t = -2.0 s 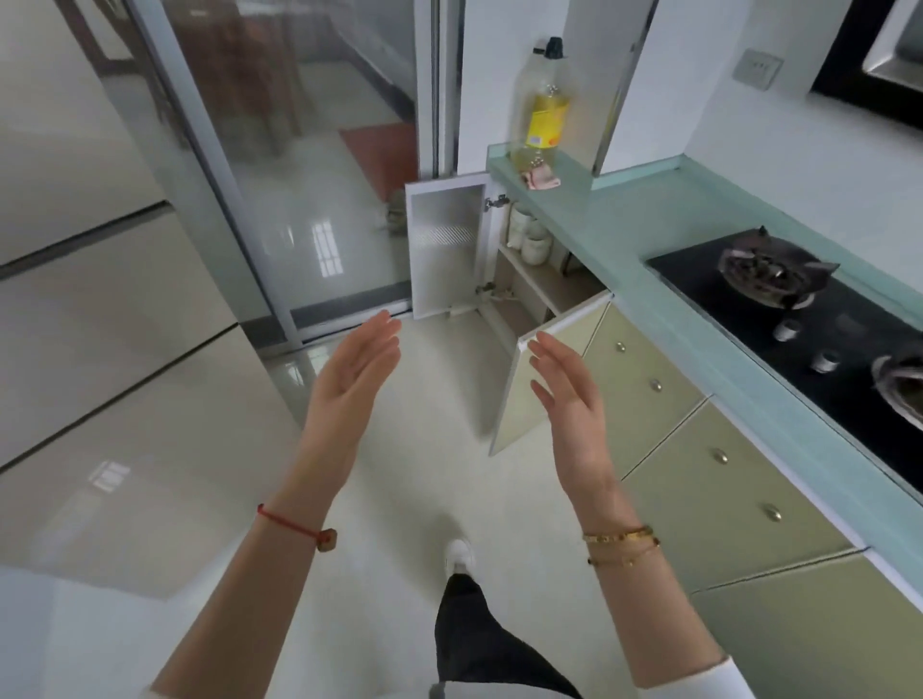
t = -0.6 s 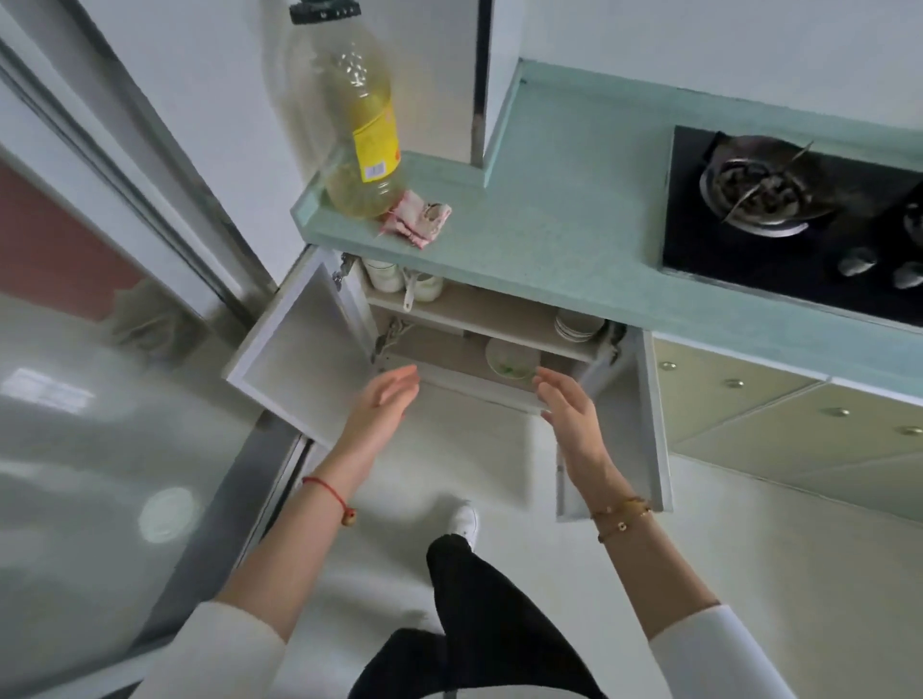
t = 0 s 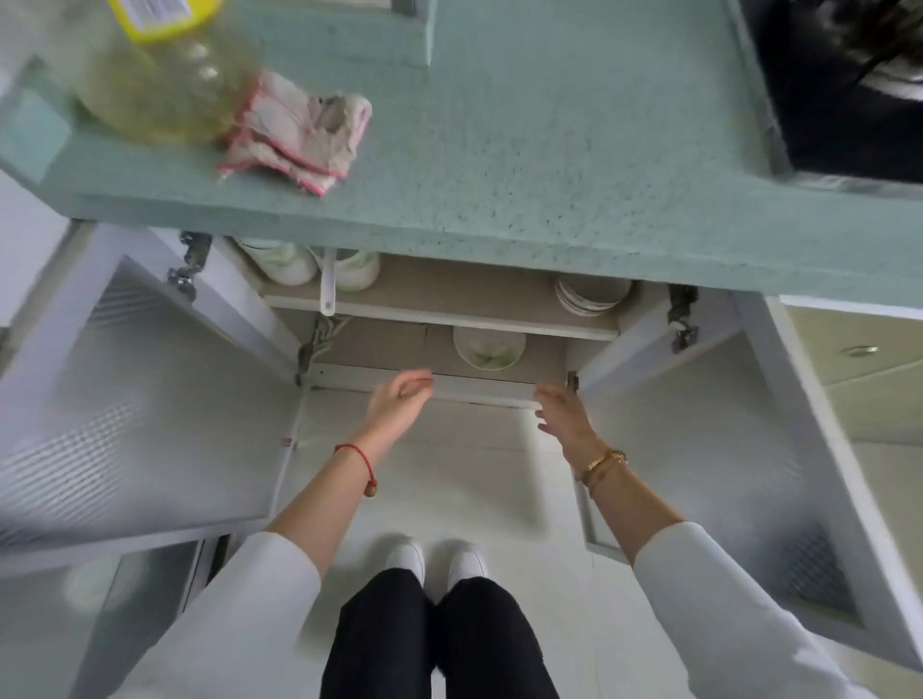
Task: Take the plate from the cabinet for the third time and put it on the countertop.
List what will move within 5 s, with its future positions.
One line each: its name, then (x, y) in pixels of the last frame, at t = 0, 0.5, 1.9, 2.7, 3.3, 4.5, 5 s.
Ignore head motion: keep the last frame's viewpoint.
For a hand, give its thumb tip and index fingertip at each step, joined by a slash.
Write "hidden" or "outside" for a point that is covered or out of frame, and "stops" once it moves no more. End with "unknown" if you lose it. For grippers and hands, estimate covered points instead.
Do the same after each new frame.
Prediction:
white plate with green leaf pattern: (489, 346) (489, 346) (492, 341) (462, 376) (507, 388) hidden hidden
left hand: (432, 385)/(436, 373) (452, 357)/(440, 337) (466, 350)/(462, 329) (425, 390)/(421, 361) (423, 417)/(420, 341) unknown
right hand: (536, 395)/(525, 387) (516, 364)/(517, 356) (522, 354)/(527, 344) (501, 377)/(507, 369) (585, 411)/(593, 401) unknown

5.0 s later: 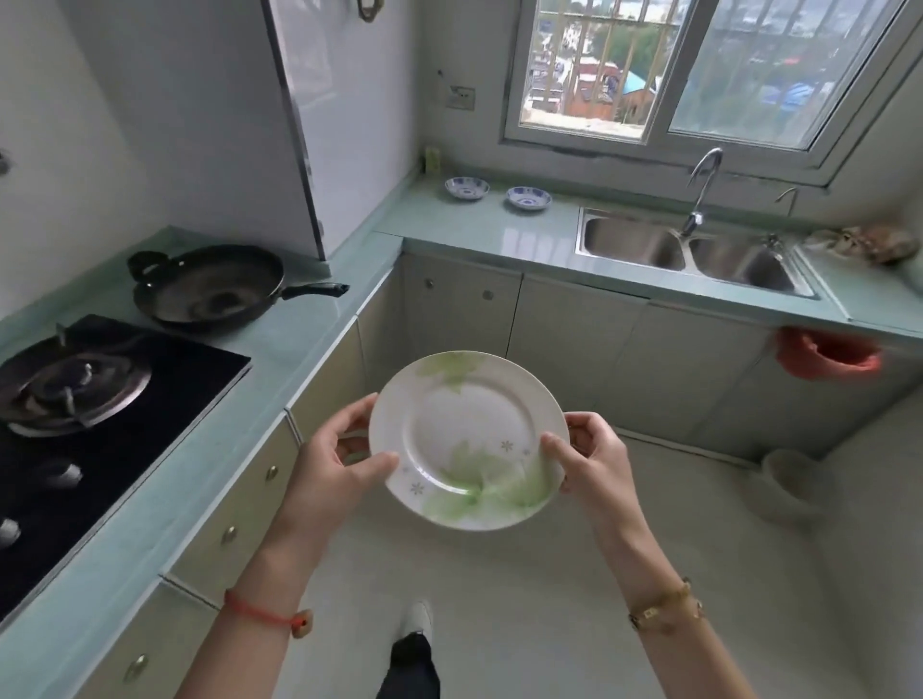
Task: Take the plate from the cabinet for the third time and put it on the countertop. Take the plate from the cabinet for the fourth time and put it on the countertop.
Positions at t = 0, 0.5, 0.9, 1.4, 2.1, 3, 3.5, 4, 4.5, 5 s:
white plate with green leaf pattern: (469, 440) (484, 250) (495, 205) (478, 181) (448, 207) (446, 213) (447, 214) (447, 214) hidden hidden
left hand: (394, 466)/(386, 399) (438, 259)/(436, 226) (459, 212)/(460, 187) (451, 190)/(443, 175) (427, 214)/(421, 204) (424, 217)/(412, 211) (422, 181)/(413, 176) (429, 201)/(414, 199) (499, 324)/(483, 322) (671, 608)/(666, 634)
right hand: (546, 438)/(550, 427) (532, 262)/(536, 257) (530, 217)/(533, 214) (503, 189)/(506, 188) (475, 213)/(476, 213) (472, 214)/(475, 215) (458, 175)/(453, 175) (443, 192)/(438, 193) (449, 289)/(444, 296) (516, 527)/(513, 550)

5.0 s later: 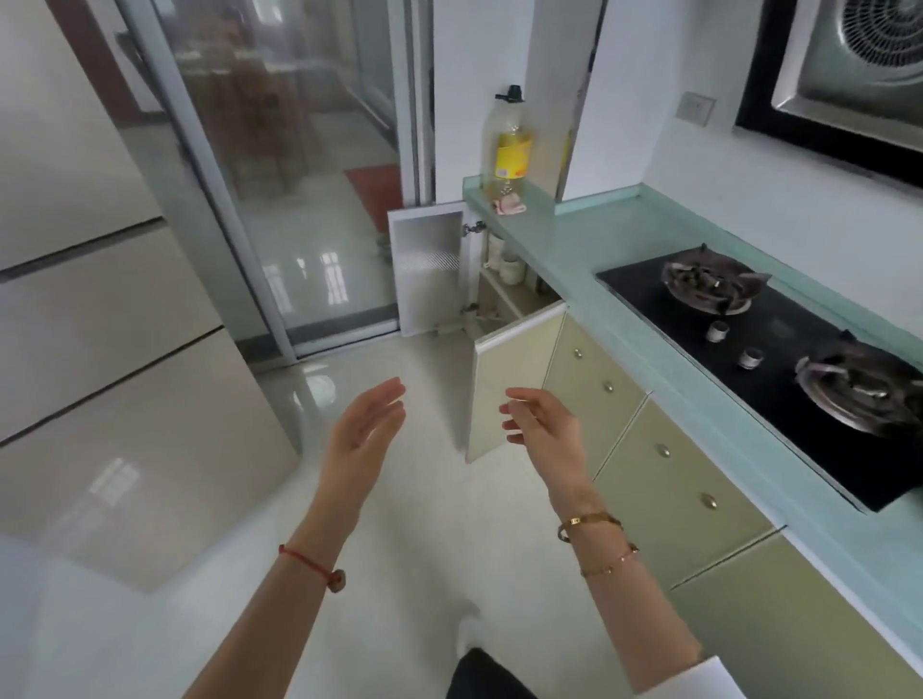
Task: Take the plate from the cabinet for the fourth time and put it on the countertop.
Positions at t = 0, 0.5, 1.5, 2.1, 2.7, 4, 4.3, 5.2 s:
white plate with green leaf pattern: hidden hidden (534, 364) (534, 364) (534, 364) (509, 353) (488, 323) (502, 195)
left hand: (401, 414)/(405, 385) (365, 247)/(364, 229) (444, 196)/(452, 193) (483, 280)/(491, 279) (516, 358)/(519, 353) (493, 348)/(502, 340) (469, 320)/(479, 311) (487, 197)/(509, 176)
right hand: (516, 409)/(507, 398) (441, 251)/(439, 249) (478, 229)/(479, 228) (501, 312)/(504, 316) (536, 380)/(538, 386) (515, 371)/(524, 372) (495, 342)/(504, 342) (506, 226)/(511, 217)

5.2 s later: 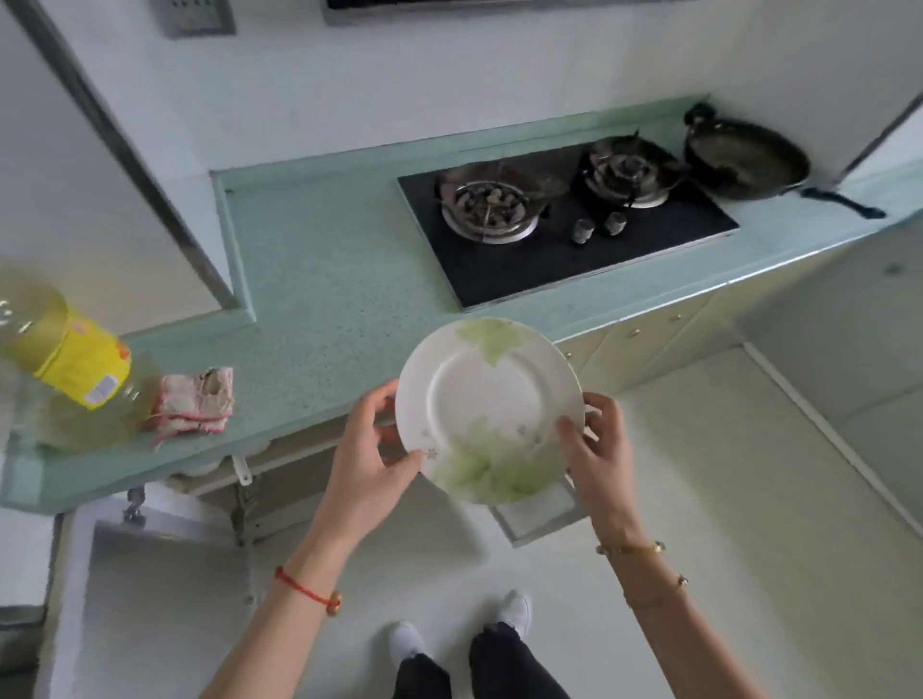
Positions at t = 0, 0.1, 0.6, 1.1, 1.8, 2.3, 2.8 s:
white plate with green leaf pattern: (490, 411) (563, 409) outside outside outside outside outside
left hand: (426, 452)/(406, 385) (492, 439)/(483, 368) (884, 427)/(898, 361) outside outside outside outside
right hand: (563, 420)/(570, 404) (635, 433)/(645, 418) outside outside outside outside outside

